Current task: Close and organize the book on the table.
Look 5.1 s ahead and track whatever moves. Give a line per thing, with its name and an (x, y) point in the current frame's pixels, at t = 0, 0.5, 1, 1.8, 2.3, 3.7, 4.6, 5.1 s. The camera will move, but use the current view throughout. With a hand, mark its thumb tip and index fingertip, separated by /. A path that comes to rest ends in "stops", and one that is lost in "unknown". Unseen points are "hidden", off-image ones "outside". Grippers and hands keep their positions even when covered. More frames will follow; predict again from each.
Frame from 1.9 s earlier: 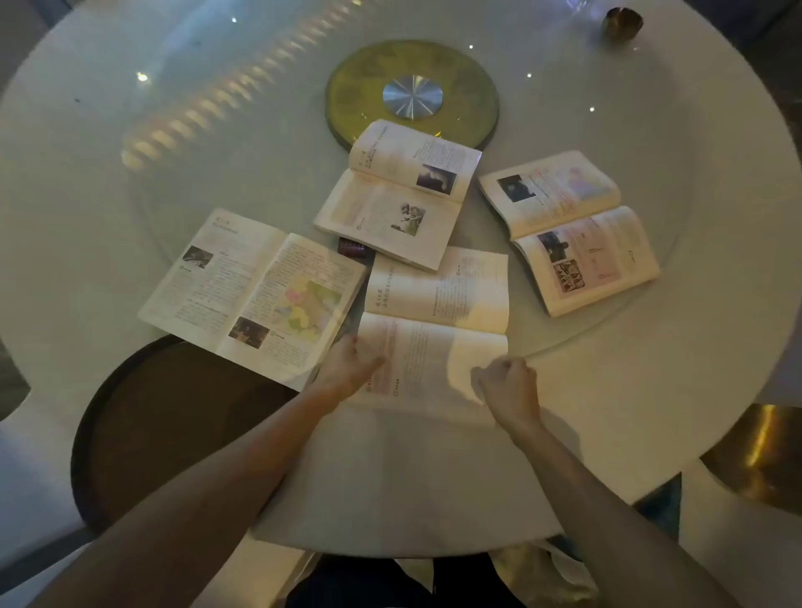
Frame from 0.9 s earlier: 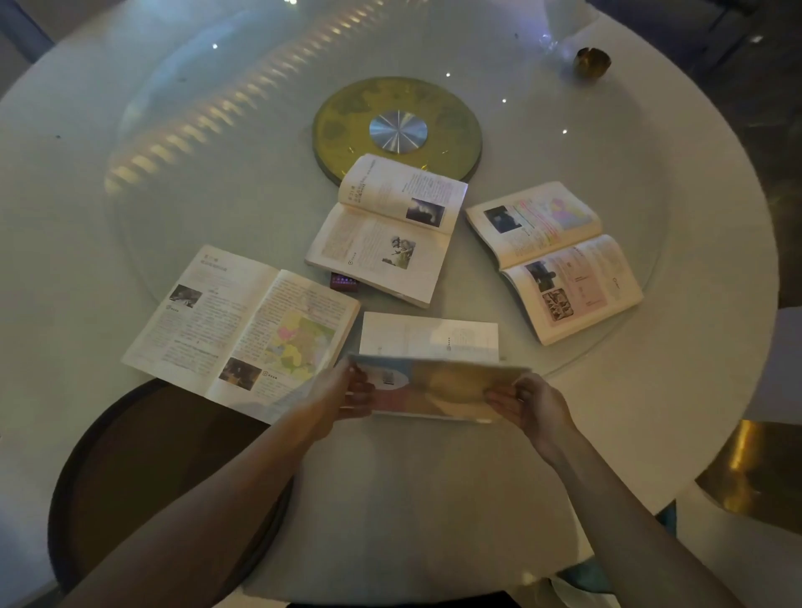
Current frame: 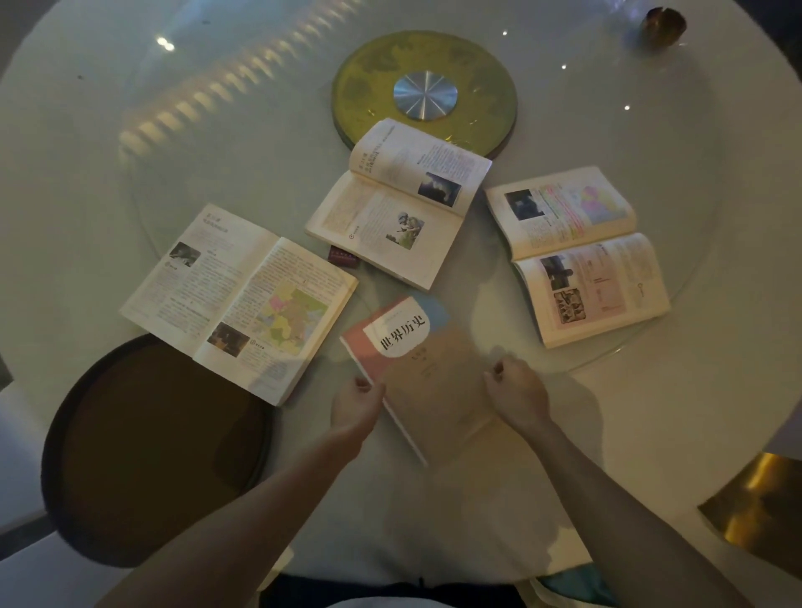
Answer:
red and yellow Chinese History textbook: (239, 301) (239, 301) (239, 301) (236, 297) (202, 272) (429, 352) (448, 339) (433, 376)
left hand: (382, 380)/(376, 387) (376, 366)/(372, 356) (252, 316)/(244, 301) (149, 296)/(139, 293) (188, 298)/(187, 300) (371, 349)/(388, 344) (380, 305)/(403, 335) (392, 369)/(393, 364)
right hand: (487, 377)/(496, 375) (478, 411)/(487, 419) (331, 357)/(338, 364) (267, 356)/(267, 349) (189, 310)/(196, 304) (469, 379)/(464, 363) (496, 332)/(482, 336) (476, 373)/(470, 371)

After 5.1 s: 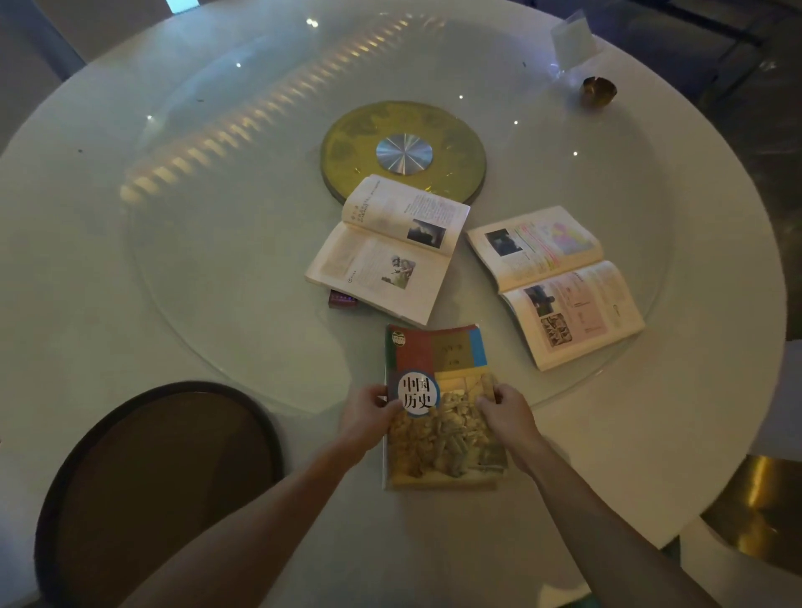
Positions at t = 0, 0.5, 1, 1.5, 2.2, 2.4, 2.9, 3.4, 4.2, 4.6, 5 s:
Chinese History textbook with horses on the cover: (554, 281) (554, 281) (554, 281) (554, 281) (549, 295) (561, 319) (548, 319) (536, 326) (563, 305) (488, 362) (446, 410)
left hand: (401, 401)/(400, 397) (395, 414)/(391, 407) (397, 408)/(394, 398) (491, 333)/(473, 331) (533, 335)/(530, 339) (535, 347)/(521, 342) (515, 299)/(522, 308) (562, 360)/(542, 323) (558, 313)/(570, 303) (489, 365)/(474, 354) (408, 415)/(412, 401)
right hand: (481, 398)/(475, 397) (474, 421)/(478, 408) (476, 409)/(467, 392) (578, 323)/(582, 322) (650, 327)/(645, 320) (674, 337)/(664, 322) (627, 278)/(610, 276) (614, 325)/(615, 327) (630, 294)/(630, 296) (548, 368)/(542, 368) (489, 416)/(484, 406)

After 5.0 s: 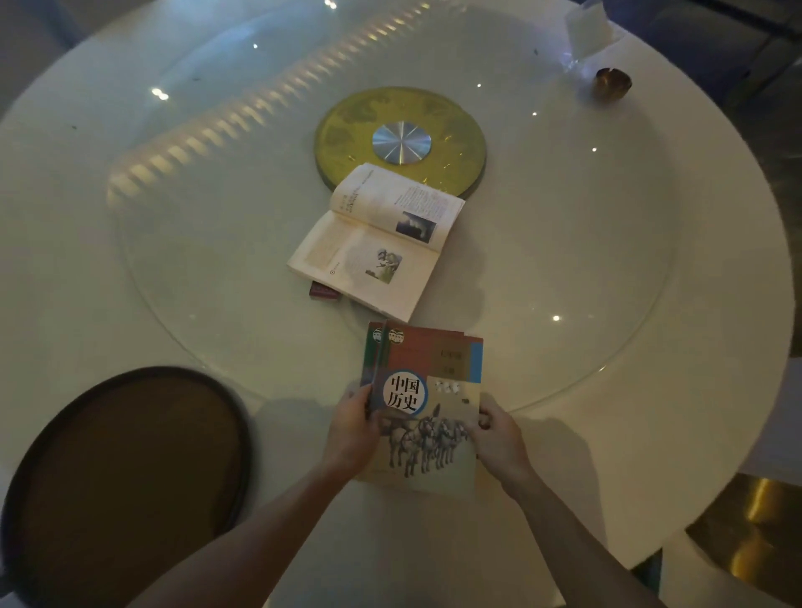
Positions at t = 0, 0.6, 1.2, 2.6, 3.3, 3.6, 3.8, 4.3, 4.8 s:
Chinese History textbook with horses on the cover: (427, 409) (415, 408) (383, 424) (383, 424) (383, 424) (383, 424) (383, 424) hidden hidden
World History textbook with a ship on the cover: (378, 238) (378, 238) (378, 238) (374, 257) (381, 293) (394, 355) (383, 384) (373, 401) (373, 401)
left hand: (380, 413)/(386, 399) (373, 410)/(372, 399) (341, 325)/(322, 325) (367, 243)/(367, 243) (324, 317)/(298, 314) (333, 371)/(340, 372) (336, 400)/(332, 385) (321, 406)/(321, 385) (324, 389)/(332, 378)
right hand: (463, 420)/(459, 409) (466, 416)/(463, 430) (449, 326)/(449, 333) (390, 300)/(394, 248) (418, 321)/(415, 311) (417, 396)/(423, 373) (417, 429)/(414, 414) (412, 462)/(416, 453) (421, 403)/(415, 411)

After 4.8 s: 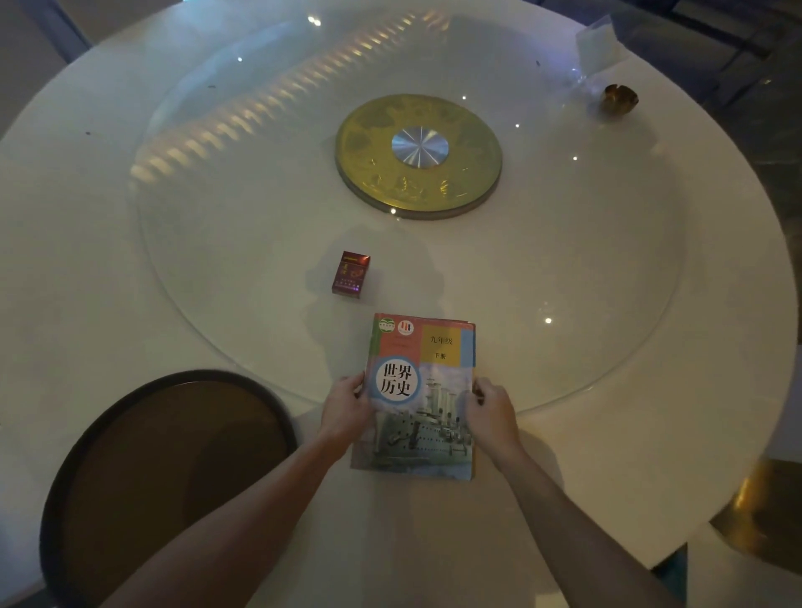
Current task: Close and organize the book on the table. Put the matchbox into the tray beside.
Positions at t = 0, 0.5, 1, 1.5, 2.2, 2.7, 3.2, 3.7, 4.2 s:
World History textbook with a ship on the cover: (419, 396) (423, 391) (426, 392) (428, 387) (428, 341) stops
small red matchbox: (351, 273) (351, 273) (351, 273) (351, 273) (351, 273) (353, 269) (307, 287) (212, 395) (218, 432)
left hand: (371, 386)/(375, 375) (372, 397)/(383, 396) (379, 433)/(384, 431) (387, 423)/(394, 430) (376, 353)/(364, 348) (338, 281)/(332, 276) (297, 292)/(291, 297) (206, 409)/(203, 403) (216, 449)/(214, 435)
right hand: (468, 396)/(463, 404) (476, 407)/(472, 420) (468, 468)/(454, 473) (476, 457)/(471, 457) (486, 374)/(491, 386) (369, 273)/(361, 274) (320, 295)/(306, 289) (232, 393)/(225, 394) (231, 439)/(236, 428)

